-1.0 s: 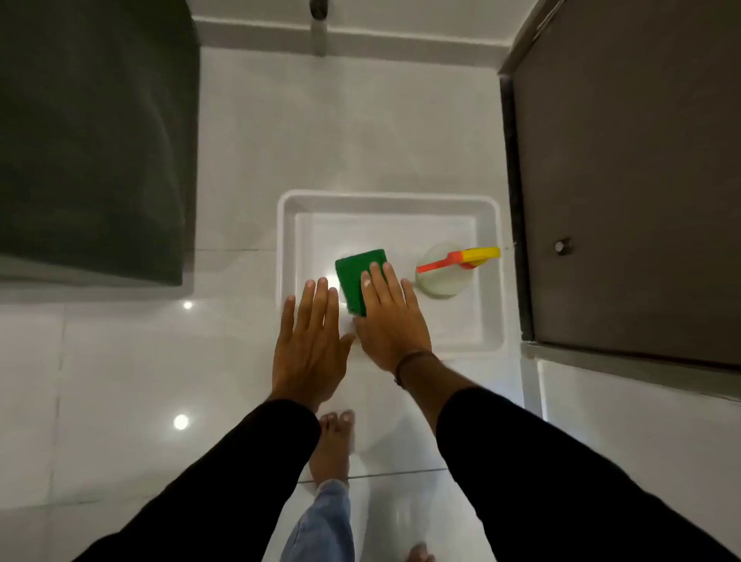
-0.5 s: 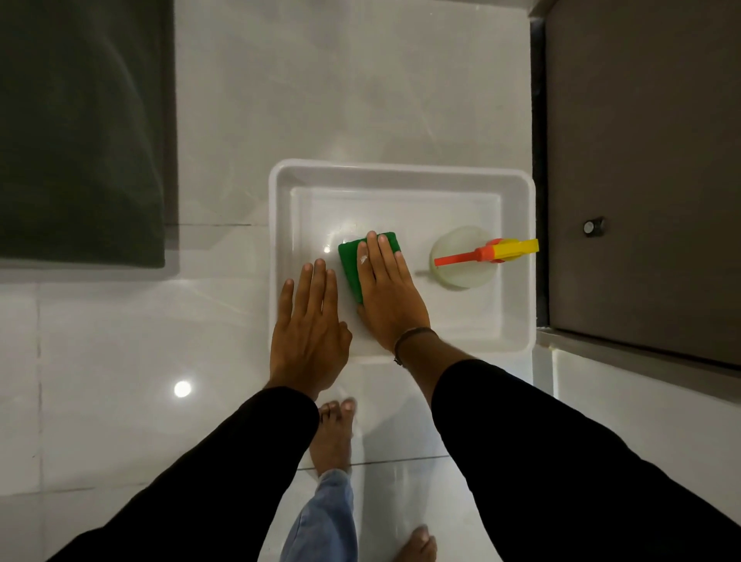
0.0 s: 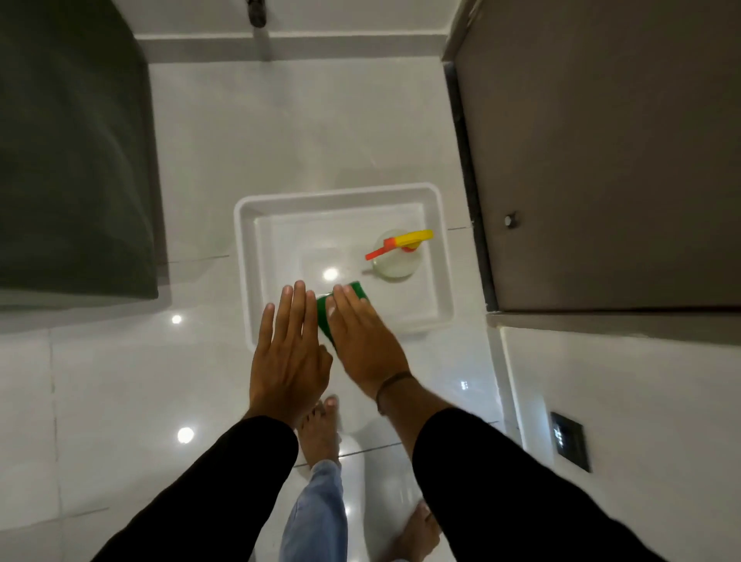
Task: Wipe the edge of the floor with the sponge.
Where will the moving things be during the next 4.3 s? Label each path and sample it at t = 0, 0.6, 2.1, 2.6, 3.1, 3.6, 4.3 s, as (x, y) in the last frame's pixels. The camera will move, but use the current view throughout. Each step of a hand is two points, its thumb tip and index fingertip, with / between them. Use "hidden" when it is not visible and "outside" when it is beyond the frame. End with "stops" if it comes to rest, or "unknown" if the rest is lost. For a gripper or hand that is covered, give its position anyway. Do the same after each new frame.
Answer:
green sponge: (344, 313) (478, 479) (481, 371) (489, 418) (502, 486) (496, 458) (484, 390)
left hand: (314, 343)/(303, 295) (469, 481)/(461, 433) (439, 392)/(434, 366) stops
right hand: (343, 326)/(341, 292) (466, 493)/(473, 456) (478, 384)/(481, 360) (487, 430)/(492, 406) (495, 499)/(503, 474) (486, 466)/(497, 444) (486, 404)/(488, 382)

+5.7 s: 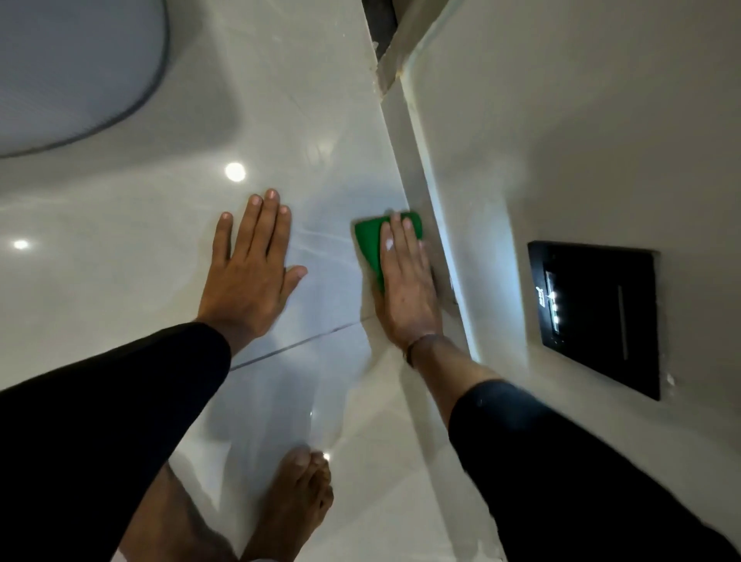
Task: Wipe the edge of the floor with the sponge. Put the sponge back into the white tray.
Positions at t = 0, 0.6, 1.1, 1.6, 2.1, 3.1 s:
green sponge: (389, 249) (419, 350) (424, 366) (409, 319) (437, 389) hidden
left hand: (296, 262)/(273, 206) (296, 262)/(274, 207) (296, 262)/(273, 206) (297, 267)/(276, 212) (275, 314)/(250, 250) unknown
right hand: (398, 281)/(398, 232) (399, 361)/(418, 318) (408, 387)/(425, 345) (404, 351)/(415, 305) (439, 419)/(439, 367) unknown

